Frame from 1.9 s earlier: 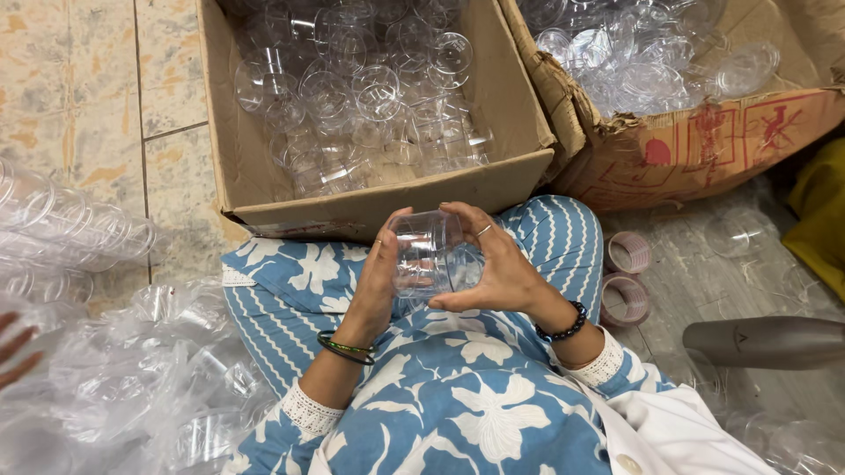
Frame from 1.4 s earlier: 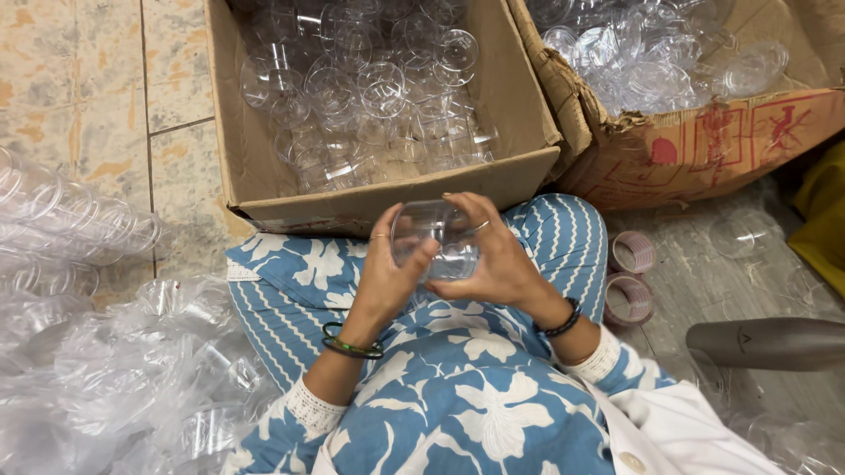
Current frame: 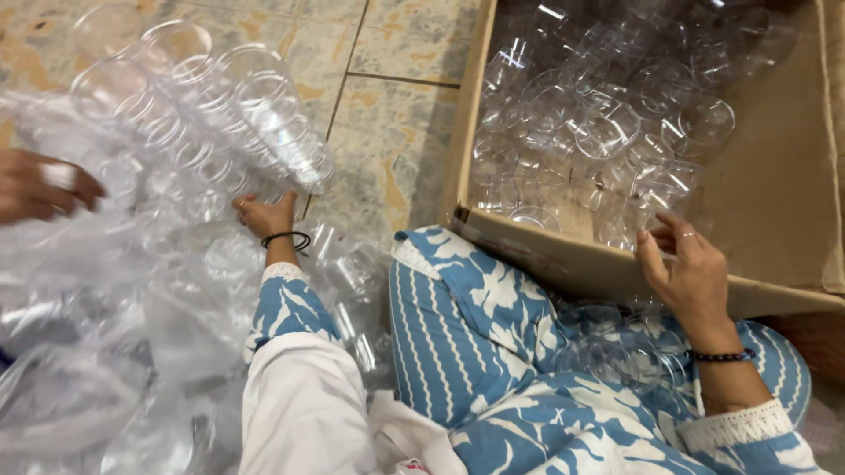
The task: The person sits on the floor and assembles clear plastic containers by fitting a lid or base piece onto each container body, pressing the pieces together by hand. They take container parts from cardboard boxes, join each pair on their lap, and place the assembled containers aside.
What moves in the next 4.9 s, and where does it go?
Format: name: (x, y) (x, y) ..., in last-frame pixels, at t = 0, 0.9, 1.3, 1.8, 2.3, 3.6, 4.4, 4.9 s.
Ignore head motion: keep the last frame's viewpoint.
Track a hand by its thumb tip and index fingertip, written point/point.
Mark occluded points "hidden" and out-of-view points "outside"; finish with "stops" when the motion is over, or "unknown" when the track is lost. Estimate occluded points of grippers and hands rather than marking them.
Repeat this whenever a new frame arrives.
clear plastic container body: hidden hidden hidden hidden hidden (607, 293) (574, 288) (643, 355)
clear round plastic lid: hidden hidden hidden hidden hidden hidden (682, 353) (699, 382)
clear plastic container body: hidden hidden hidden hidden hidden (640, 348) (589, 370) (589, 370)
left hand: (294, 188)/(246, 191) (489, 232)/(479, 201) (478, 202)/(491, 165) (461, 209)/(496, 174) (514, 192)/(522, 120) (595, 302)/(609, 324) (527, 241)/(586, 245) (621, 316)/(632, 285)
right hand: (641, 233)/(657, 214) (559, 331)/(563, 318) (729, 409)/(743, 388) (660, 402)/(726, 378) (663, 389)/(729, 371) (615, 370)/(734, 328) (653, 392)/(731, 325) (631, 420)/(719, 330)

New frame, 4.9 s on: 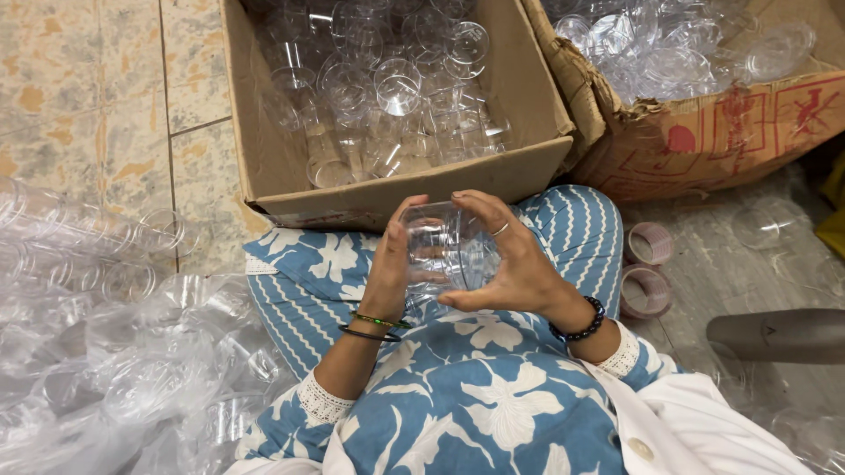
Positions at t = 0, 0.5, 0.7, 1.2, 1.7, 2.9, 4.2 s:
clear plastic container body: (432, 247) (420, 245) (419, 242) (420, 255) (330, 274) (172, 234) (162, 235)
clear round plastic lid: (470, 245) (449, 243) (439, 236) (421, 229) (327, 257) (170, 228) (162, 229)
clear plastic container body: (431, 283) (431, 283) (431, 283) (431, 283) (431, 283) (431, 283) (452, 274)
clear round plastic lid: hidden hidden hidden (471, 222) (471, 222) (471, 222) (499, 254)
left hand: (391, 224)/(420, 198) (390, 223)/(414, 199) (364, 213)/(417, 205) (381, 242)/(395, 207) (378, 282)/(351, 238) (230, 241)/(200, 217) (445, 311)/(426, 245)
right hand: (446, 301)/(457, 198) (435, 301)/(444, 197) (435, 303)/(440, 189) (437, 287)/(444, 219) (408, 302)/(386, 235) (454, 169)/(467, 158) (515, 237)/(526, 220)

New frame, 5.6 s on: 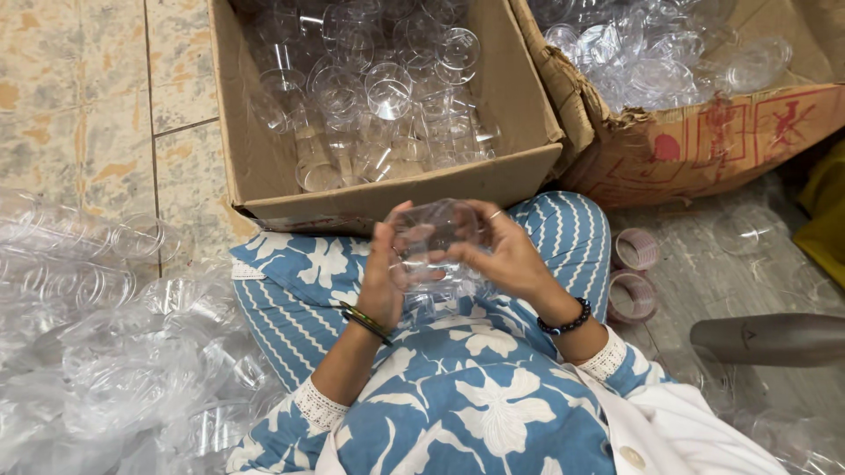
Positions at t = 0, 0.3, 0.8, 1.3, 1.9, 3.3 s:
clear plastic container body: (425, 245) (419, 250) (426, 247) (424, 250) (419, 246) (429, 271)
clear round plastic lid: (456, 234) (449, 222) (461, 246) (453, 252) (464, 254) (464, 269)
left hand: (375, 225)/(408, 205) (366, 218)/(420, 208) (387, 228)/(408, 205) (395, 234)/(408, 207) (373, 226)/(404, 204) (384, 223)/(437, 237)
right hand: (461, 249)/(468, 205) (480, 228)/(473, 198) (458, 290)/(460, 197) (454, 298)/(455, 204) (464, 301)/(472, 199) (457, 320)/(441, 237)

